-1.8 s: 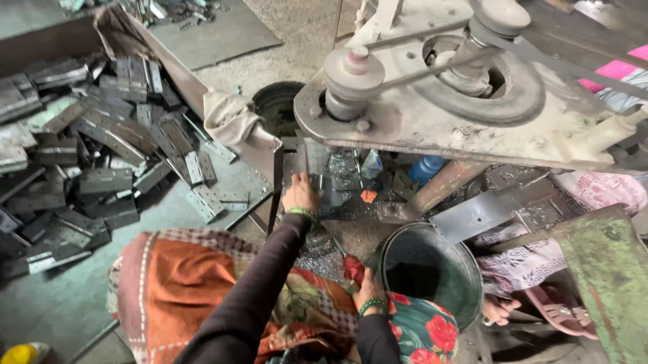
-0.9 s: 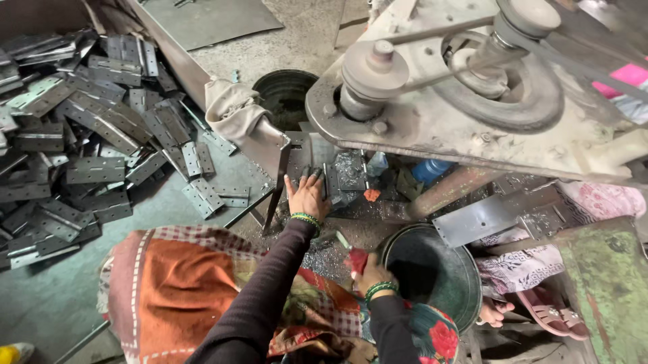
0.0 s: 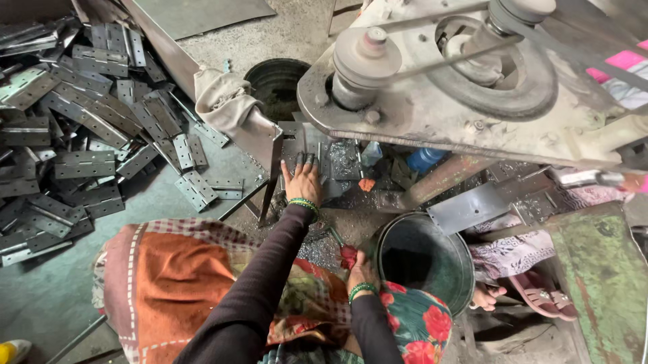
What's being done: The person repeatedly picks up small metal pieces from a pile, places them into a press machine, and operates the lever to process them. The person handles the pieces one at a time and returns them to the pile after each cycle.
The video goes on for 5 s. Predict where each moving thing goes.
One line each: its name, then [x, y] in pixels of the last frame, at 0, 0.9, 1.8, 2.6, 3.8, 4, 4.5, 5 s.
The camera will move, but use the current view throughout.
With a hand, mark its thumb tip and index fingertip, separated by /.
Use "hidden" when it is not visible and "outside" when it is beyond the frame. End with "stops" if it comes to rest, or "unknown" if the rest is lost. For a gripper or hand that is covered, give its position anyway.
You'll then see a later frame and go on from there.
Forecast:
lever with red cloth-wrapped handle: [348, 257] [352, 244] [346, 255] [346, 253] [349, 256] [352, 244] [354, 246] [350, 254]
steel hinge with holes: [314, 160] [311, 148] [331, 193] [316, 179] [312, 174] [313, 165] [314, 157] [312, 152]
left hand: [312, 174]/[314, 162] [313, 159]/[316, 147] [311, 205]/[317, 193] [317, 191]/[311, 169] [313, 189]/[314, 174] [313, 181]/[314, 171] [312, 187]/[311, 174] [313, 181]/[313, 163]

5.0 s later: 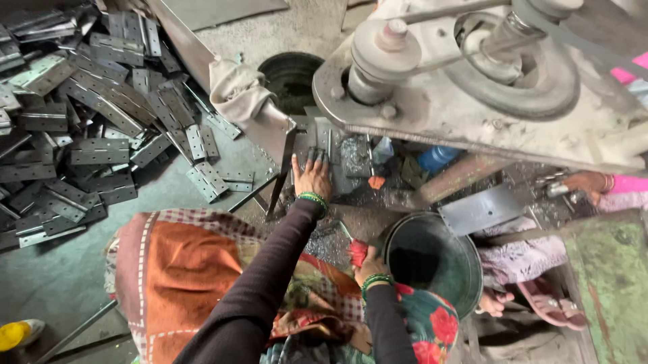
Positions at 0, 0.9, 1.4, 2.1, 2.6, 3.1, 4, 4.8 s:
lever with red cloth-wrapped handle: [357, 252] [357, 253] [354, 251] [353, 250] [352, 251] [352, 252] [361, 239] [356, 255]
steel hinge with holes: [208, 182] [208, 182] hidden hidden [292, 169] [294, 176] [324, 170] [324, 166]
left hand: [323, 176]/[323, 159] [328, 177]/[325, 153] [225, 186]/[208, 166] [200, 181]/[186, 178] [277, 185]/[274, 180] [288, 194]/[285, 189] [330, 186]/[325, 168] [327, 186]/[324, 164]

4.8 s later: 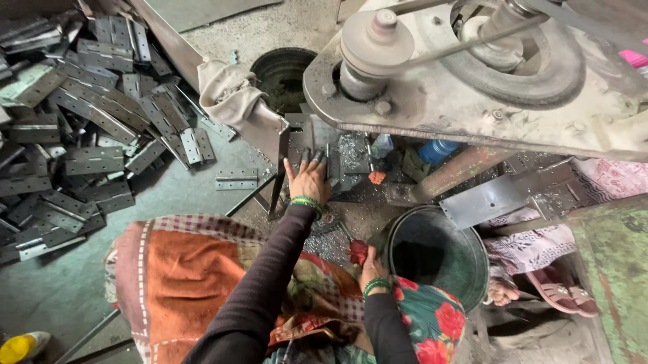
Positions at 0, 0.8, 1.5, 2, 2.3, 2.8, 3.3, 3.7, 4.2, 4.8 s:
lever with red cloth-wrapped handle: [358, 252] [360, 243] [360, 237] [358, 242] [355, 245] [353, 246] [355, 244] stops
steel hinge with holes: [322, 164] [321, 153] [319, 143] [317, 145] [328, 182] [309, 138] [309, 154] [311, 134] [328, 174] [322, 163]
left hand: [326, 183]/[322, 162] [320, 170]/[322, 154] [318, 152]/[322, 144] [330, 166]/[323, 140] [314, 200]/[317, 178] [324, 163]/[313, 150] [319, 177]/[323, 173] [327, 158]/[314, 147] [320, 187]/[326, 167] [323, 179]/[322, 152]

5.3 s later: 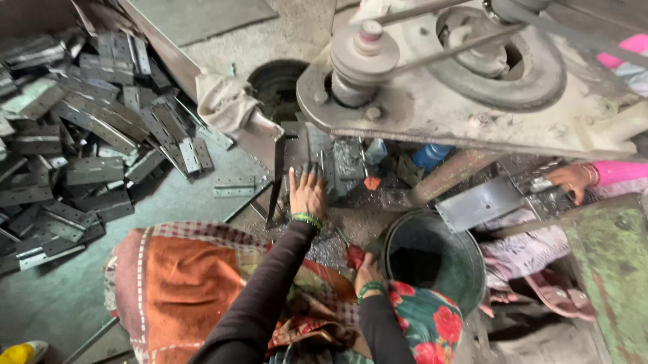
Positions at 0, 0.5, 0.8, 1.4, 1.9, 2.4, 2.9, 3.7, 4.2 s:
steel hinge with holes: [317, 170] [318, 160] [317, 159] [318, 149] [315, 145] hidden hidden hidden hidden
left hand: [319, 188]/[317, 170] [317, 181]/[317, 166] [314, 181]/[316, 161] [318, 181]/[318, 159] [316, 178]/[318, 161] [308, 196]/[317, 174] [224, 192]/[231, 165] [229, 201]/[221, 191] [220, 193]/[220, 181]

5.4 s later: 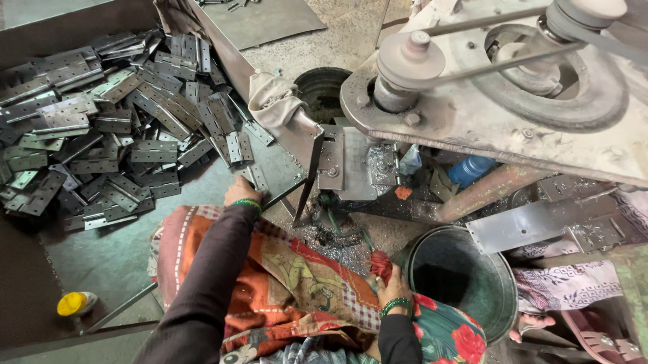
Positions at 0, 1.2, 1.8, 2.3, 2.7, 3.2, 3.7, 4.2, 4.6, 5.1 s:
steel hinge with holes: [253, 180] [281, 184] [357, 192] [351, 174] [352, 176] [352, 176] [354, 175] [352, 174] [354, 165] [352, 157]
left hand: [260, 189]/[244, 185] [272, 180]/[263, 183] [348, 207]/[336, 194] [350, 188]/[351, 175] [351, 194]/[352, 181] [355, 197]/[352, 182] [348, 194]/[352, 180] [348, 194]/[351, 181] [348, 183]/[352, 171] [350, 171]/[353, 163]

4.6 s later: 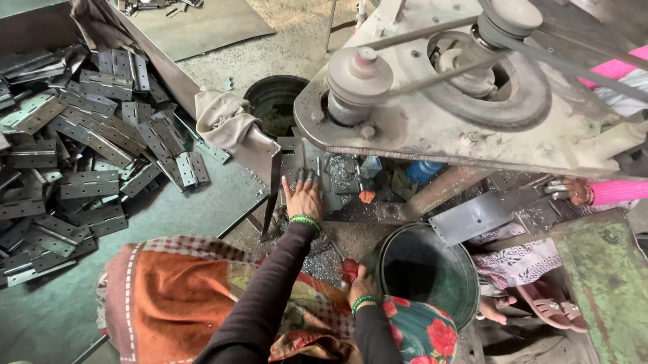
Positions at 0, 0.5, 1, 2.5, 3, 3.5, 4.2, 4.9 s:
steel hinge with holes: [314, 173] [311, 166] [311, 168] [337, 193] [337, 194] [321, 191] [314, 184] [314, 174]
left hand: [310, 191]/[313, 179] [311, 179]/[313, 171] [311, 174]/[315, 165] [321, 209]/[321, 196] [329, 216]/[337, 182] [310, 207]/[325, 184] [317, 205]/[313, 181] [313, 197]/[314, 184]
right hand: [350, 279]/[363, 263] [353, 277]/[370, 261] [365, 284]/[376, 259] [343, 283]/[359, 258] [348, 286]/[361, 264] [348, 287]/[360, 263] [349, 278]/[363, 263] [354, 287]/[363, 267]

